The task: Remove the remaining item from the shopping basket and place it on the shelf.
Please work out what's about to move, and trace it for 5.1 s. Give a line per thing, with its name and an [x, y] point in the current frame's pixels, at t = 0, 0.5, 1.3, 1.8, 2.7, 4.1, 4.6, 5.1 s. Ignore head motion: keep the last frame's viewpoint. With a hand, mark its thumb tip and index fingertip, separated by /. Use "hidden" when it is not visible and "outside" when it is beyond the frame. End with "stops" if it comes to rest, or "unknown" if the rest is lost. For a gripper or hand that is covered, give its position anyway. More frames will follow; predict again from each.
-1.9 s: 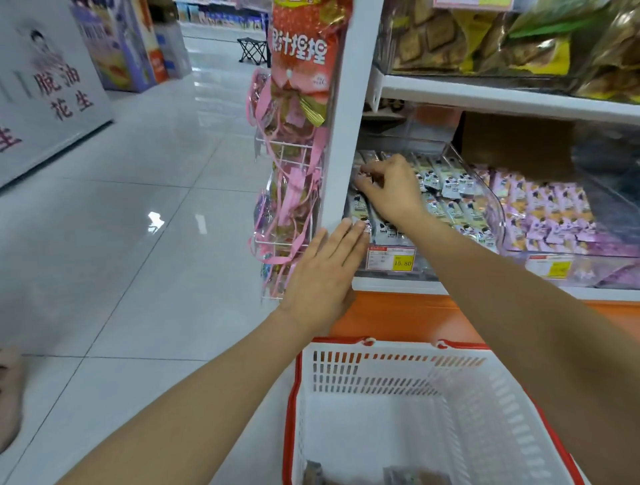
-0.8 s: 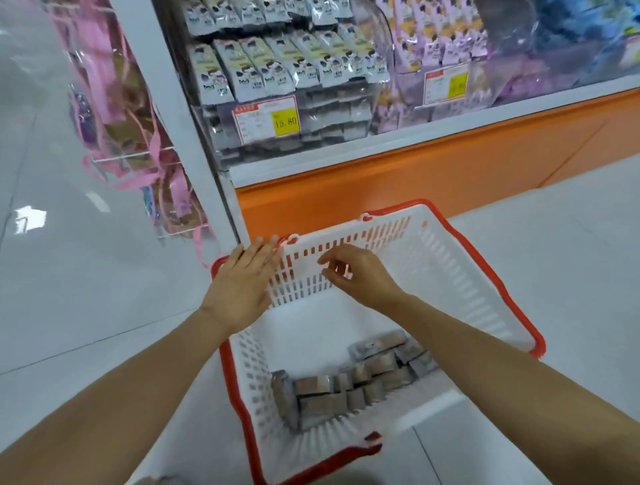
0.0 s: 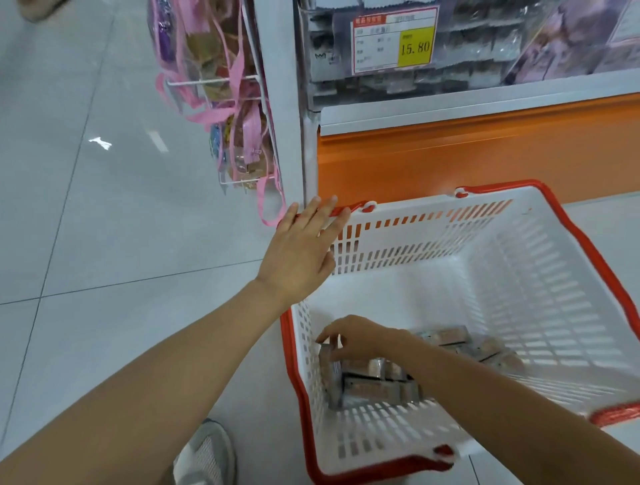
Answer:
small silver snack packet: [330, 375] [367, 290] [417, 206] outside outside hidden hidden outside
small silver snack packet: [442, 336] [442, 336] [442, 336] [442, 336] [442, 336] [425, 340] [424, 269] [411, 194]
left hand: [335, 246]/[347, 203] [344, 248]/[356, 209] [402, 219]/[416, 209] [449, 49]/outside [445, 67]/outside [386, 249]/[403, 200] [403, 255]/[418, 215] [422, 215]/[412, 211]
right hand: [326, 354]/[317, 341] [366, 262]/[372, 255] [417, 233]/[432, 204] outside outside [431, 330]/[444, 317] [426, 259]/[430, 263] [441, 229]/[441, 214]

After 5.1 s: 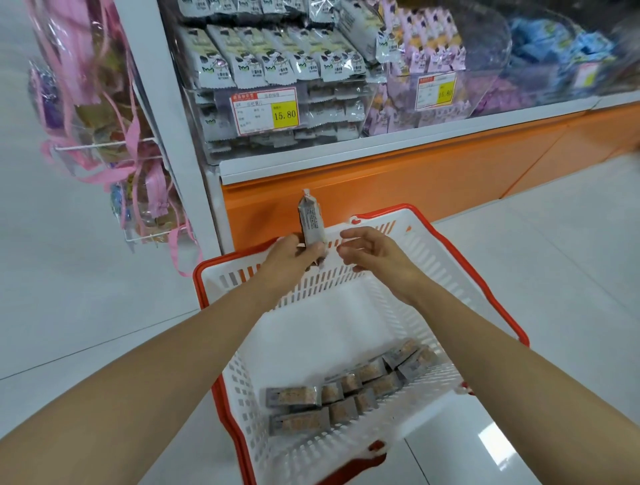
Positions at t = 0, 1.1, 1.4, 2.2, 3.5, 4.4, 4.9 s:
small silver snack packet: [312, 225] outside [334, 24] [354, 34] [354, 34] [354, 34] hidden
small silver snack packet: [293, 396] [293, 396] [293, 396] [293, 396] [314, 258] [351, 123] outside
left hand: [325, 241]/[318, 240] [296, 118]/[292, 45] [287, 121]/[291, 45] [274, 264]/[279, 221] [302, 267]/[307, 245] [283, 148]/[297, 122] [268, 108]/[270, 46]
right hand: [340, 250]/[340, 238] [373, 5]/outside [341, 27]/[358, 21] [317, 284]/[317, 277] [320, 264]/[324, 246] [373, 160]/[387, 138] [317, 20]/[327, 13]

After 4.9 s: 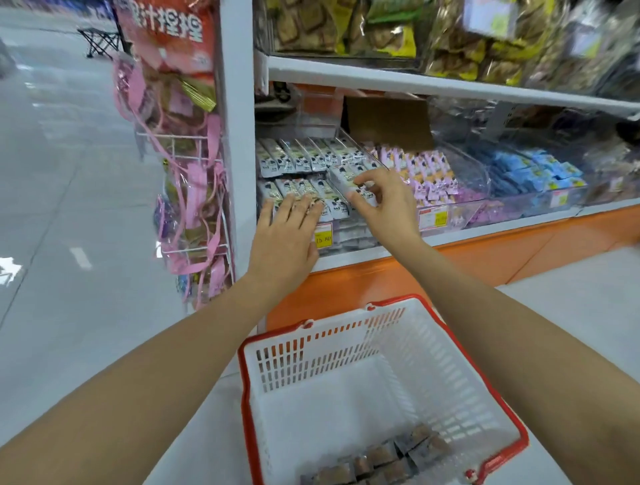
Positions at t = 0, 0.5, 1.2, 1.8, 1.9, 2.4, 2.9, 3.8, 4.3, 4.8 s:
small silver snack packet: [347, 185] [343, 186] [354, 211] [354, 211] [354, 211] [354, 211] [354, 211] hidden hidden hidden
small silver snack packet: [330, 474] [330, 474] [330, 474] [325, 475] [325, 475] [325, 413] [343, 326] [352, 195] [325, 186] [338, 193]
left hand: [312, 236]/[317, 199] [306, 244]/[315, 203] [298, 346]/[307, 311] [298, 346]/[306, 310] [298, 346]/[306, 310] [299, 345]/[307, 309] [346, 330]/[346, 305] [311, 241]/[309, 205] [307, 243]/[308, 203] [322, 296]/[331, 278]
right hand: [349, 189]/[355, 182] [350, 199]/[357, 186] [338, 414]/[336, 403] [342, 469]/[337, 465] [344, 467]/[339, 466] [340, 406]/[338, 402] [353, 312]/[352, 310] [361, 203]/[369, 189] [327, 185]/[335, 184] [350, 288]/[350, 283]

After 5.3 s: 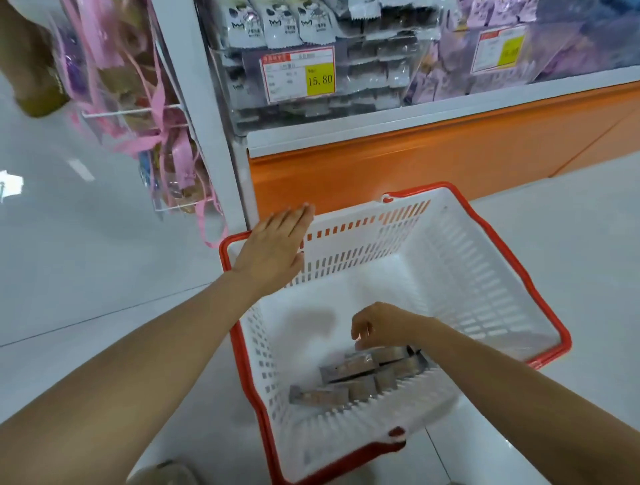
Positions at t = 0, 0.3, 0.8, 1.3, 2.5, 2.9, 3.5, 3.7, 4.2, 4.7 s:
small silver snack packet: [348, 368] [346, 369] [344, 333] [349, 237] outside outside outside stops
small silver snack packet: [388, 354] [388, 354] [388, 354] [388, 354] [388, 354] [388, 354] [388, 354] [388, 354] [374, 355] [359, 282]
left hand: [308, 250]/[310, 199] [308, 248]/[309, 200] [305, 247]/[309, 201] [352, 247]/[346, 234] [275, 88]/outside [269, 94]/[277, 10] [324, 238]/[330, 195] [322, 246]/[327, 201] [320, 249]/[326, 206] [349, 265]/[353, 229]
right hand: [355, 344]/[355, 337] [365, 357]/[365, 354] [359, 326]/[360, 323] [370, 214]/[364, 218] outside outside [378, 309]/[377, 304] [384, 341]/[383, 333] [391, 347]/[384, 341] [379, 275]/[375, 272]

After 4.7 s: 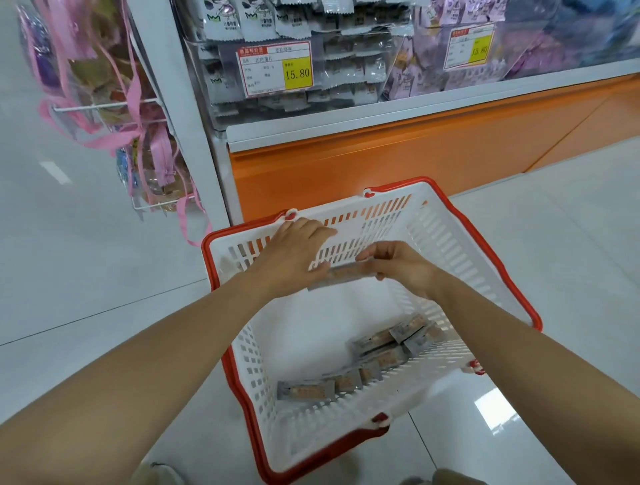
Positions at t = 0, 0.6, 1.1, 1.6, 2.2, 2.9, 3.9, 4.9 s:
small silver snack packet: [342, 273] [319, 204] [318, 3] outside outside stops
small silver snack packet: [408, 328] [408, 328] [408, 328] [408, 328] [408, 328] [408, 328] [359, 271] [339, 235]
left hand: [333, 258]/[335, 223] [326, 209]/[325, 188] [236, 71]/[222, 9] [215, 111]/outside [264, 133]/[280, 103] [311, 245]/[310, 201] [319, 241]/[317, 200] [328, 239]/[331, 215]
right hand: [362, 268]/[359, 264] [342, 237]/[343, 215] [352, 65]/[358, 23] outside [321, 65]/[317, 58] [387, 322]/[382, 316] [373, 252]/[367, 248] [361, 248]/[357, 225]

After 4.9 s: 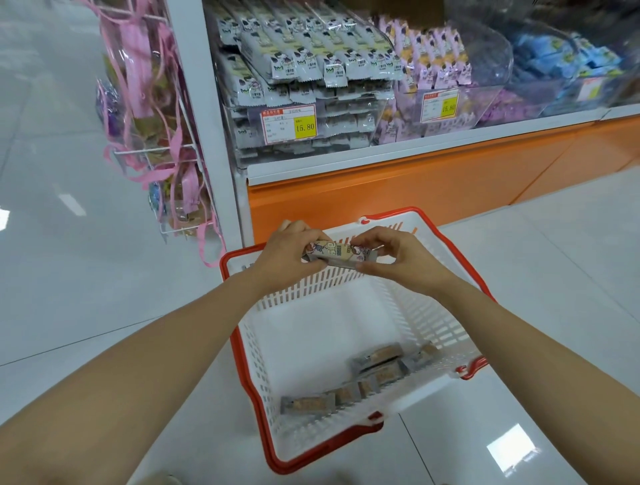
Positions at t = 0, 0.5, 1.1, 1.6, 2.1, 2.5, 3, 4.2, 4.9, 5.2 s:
small silver snack packet: [338, 253] [361, 86] [247, 59] [244, 59] [244, 59] [244, 59] [244, 59] [244, 59] hidden hidden
small silver snack packet: [376, 357] [376, 357] [376, 357] [376, 357] [376, 357] [376, 357] [376, 358] [363, 222] [388, 21] [377, 28]
left hand: [329, 257]/[331, 237] [272, 142]/[248, 78] [225, 159]/[200, 70] [247, 176]/[250, 133] [306, 259]/[309, 216] [310, 268]/[311, 227] [307, 268]/[309, 230] [341, 226]/[345, 203] [308, 81]/[298, 47] [310, 69]/[302, 46]
right hand: [356, 264]/[353, 245] [393, 105]/[394, 82] [228, 47]/[243, 46] [285, 94]/[282, 93] [351, 296]/[350, 295] [380, 347]/[376, 342] [385, 355]/[383, 346] [384, 235]/[380, 214] [401, 51]/[411, 25] [394, 50]/[396, 30]

